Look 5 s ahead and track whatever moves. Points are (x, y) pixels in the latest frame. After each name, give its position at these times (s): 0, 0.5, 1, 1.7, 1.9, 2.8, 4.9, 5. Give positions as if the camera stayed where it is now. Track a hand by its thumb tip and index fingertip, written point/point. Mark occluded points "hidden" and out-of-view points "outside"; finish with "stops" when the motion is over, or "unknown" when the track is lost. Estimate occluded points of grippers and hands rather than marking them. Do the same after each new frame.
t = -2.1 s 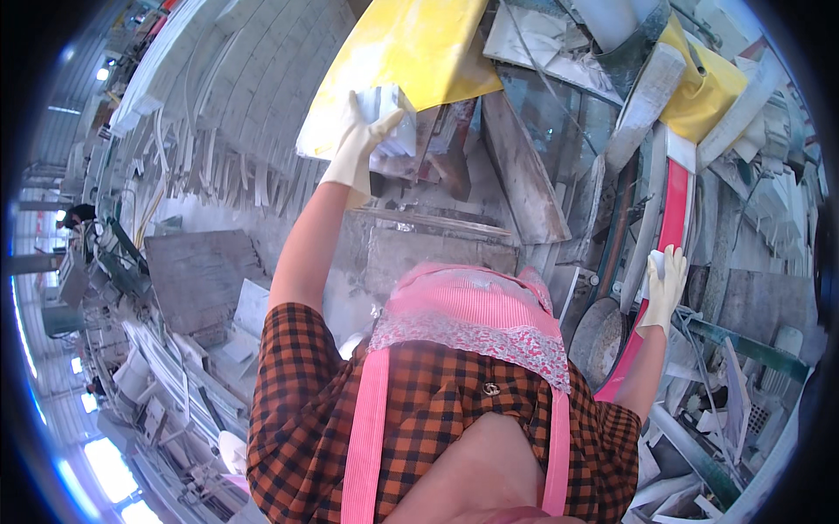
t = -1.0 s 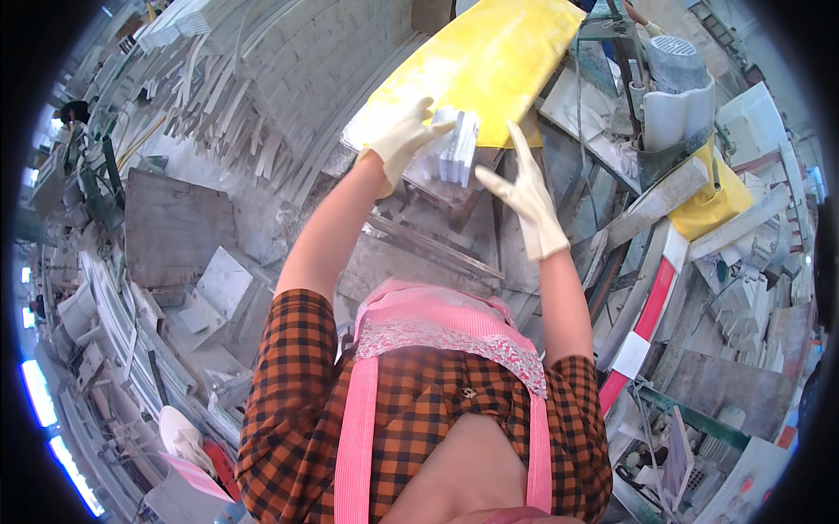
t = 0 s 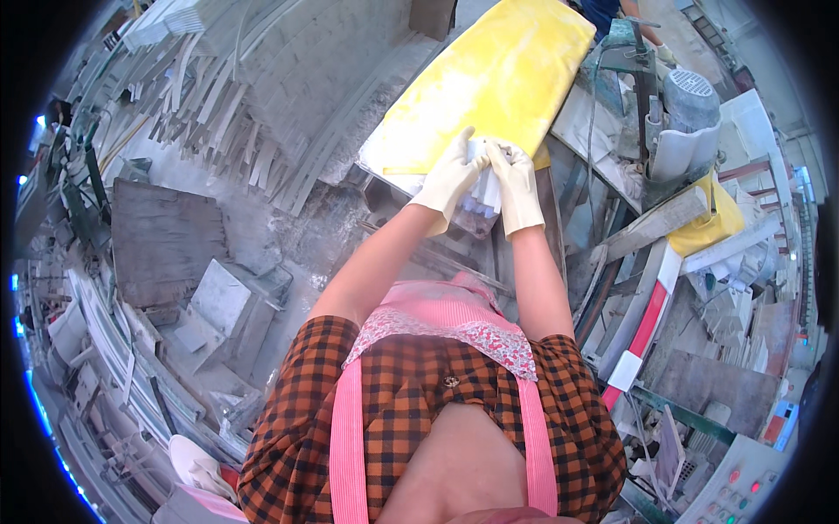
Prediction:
stack of white marble tiles: (472, 177) (468, 157) (460, 158) (313, 6) outside outside outside outside
stack of grey-white marble tiles: (489, 186) (497, 190) (498, 197) (516, 212) (520, 217) (523, 230) stops
left hand: (487, 157)/(470, 128) (476, 154)/(468, 122) (465, 180)/(434, 141) (314, 15)/(295, 11) outside outside outside outside
right hand: (488, 144)/(485, 141) (515, 152)/(512, 149) (503, 167)/(540, 147) (523, 199)/(547, 174) (528, 205)/(555, 183) (530, 221)/(557, 198) (532, 219)/(557, 190) (532, 219)/(557, 191)

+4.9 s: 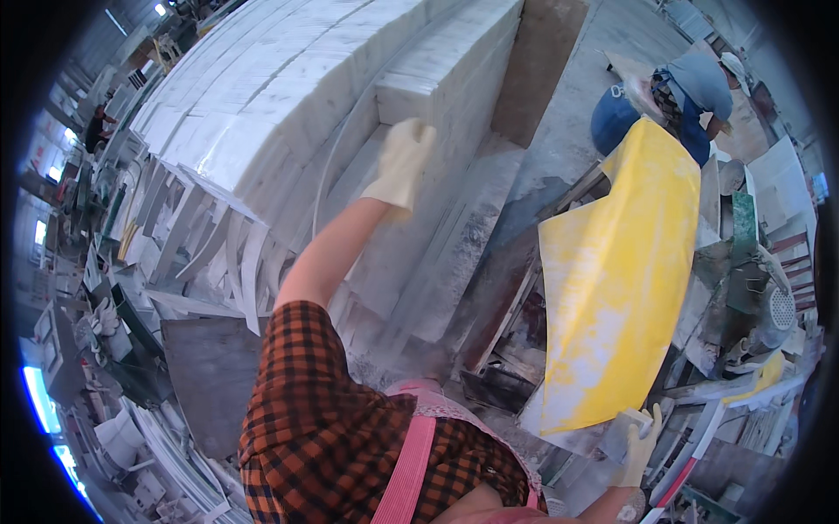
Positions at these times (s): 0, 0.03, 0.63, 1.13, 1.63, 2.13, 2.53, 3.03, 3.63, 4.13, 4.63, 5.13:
stack of grey-white marble tiles: (624, 436) (624, 434) (626, 435) (622, 434) (623, 430) (633, 429) (619, 421) (614, 419) (619, 421) (600, 400) (598, 399) (600, 405)
white square marble tile: outside outside outside outside outside outside outside outside outside outside (696, 488) (696, 474)
left hand: (429, 135)/(417, 122) (419, 124)/(403, 117) (409, 103)/(385, 99) (446, 119)/(443, 96) (533, 270)/(548, 245) (595, 443)/(631, 398) (587, 432)/(610, 389) (572, 421)/(586, 395) (600, 410)/(618, 368) (579, 385)/(597, 347) (575, 387)/(591, 350) (574, 394)/(594, 360)
right hand: (633, 430)/(657, 405) (633, 431)/(657, 405) (633, 429)/(657, 403) (634, 420)/(657, 400) (605, 440)/(646, 423) (630, 432)/(635, 409) (616, 421)/(619, 401) (615, 420)/(629, 394) (644, 451)/(653, 415) outside (687, 475)/(692, 472) (681, 455)/(688, 457)

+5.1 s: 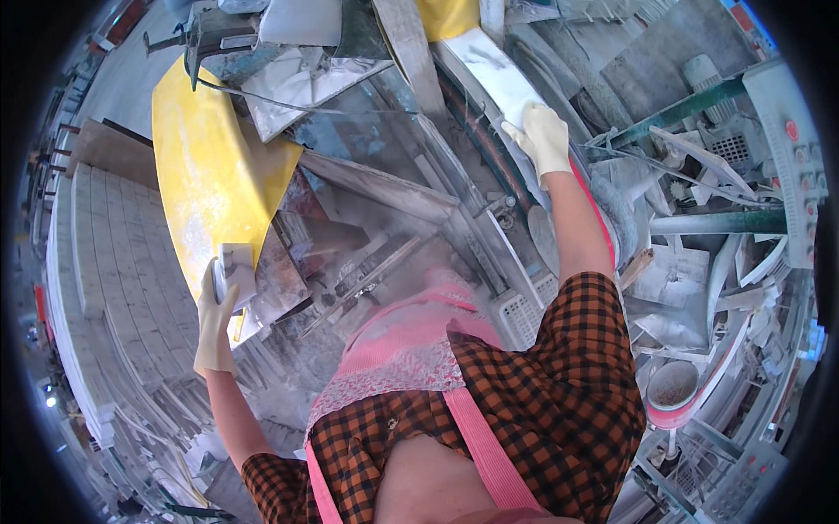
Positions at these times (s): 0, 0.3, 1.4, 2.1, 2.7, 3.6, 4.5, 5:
stack of grey-white marble tiles: (235, 275) (234, 275) (205, 277) (224, 283) (223, 287) (221, 282) (240, 283) (243, 289)
white square marble tile: (527, 115) (540, 134) (422, 124) (239, 264) hidden hidden hidden hidden
dark grey square marble tile: hidden hidden hidden hidden hidden (173, 263) (286, 57) hidden
left hand: (233, 288)/(214, 258) (231, 288)/(212, 260) (231, 267)/(209, 268) (240, 290)/(219, 262) (254, 306)/(255, 310) (171, 294)/(179, 275) (259, 292)/(211, 296) (260, 303)/(214, 304)
right hand: (510, 126)/(530, 114) (534, 123)/(537, 108) (433, 116)/(433, 115) (214, 254)/(217, 225) (206, 267)/(210, 256) (191, 220)/(194, 207) (295, 49)/(296, 50) (280, 21)/(279, 28)

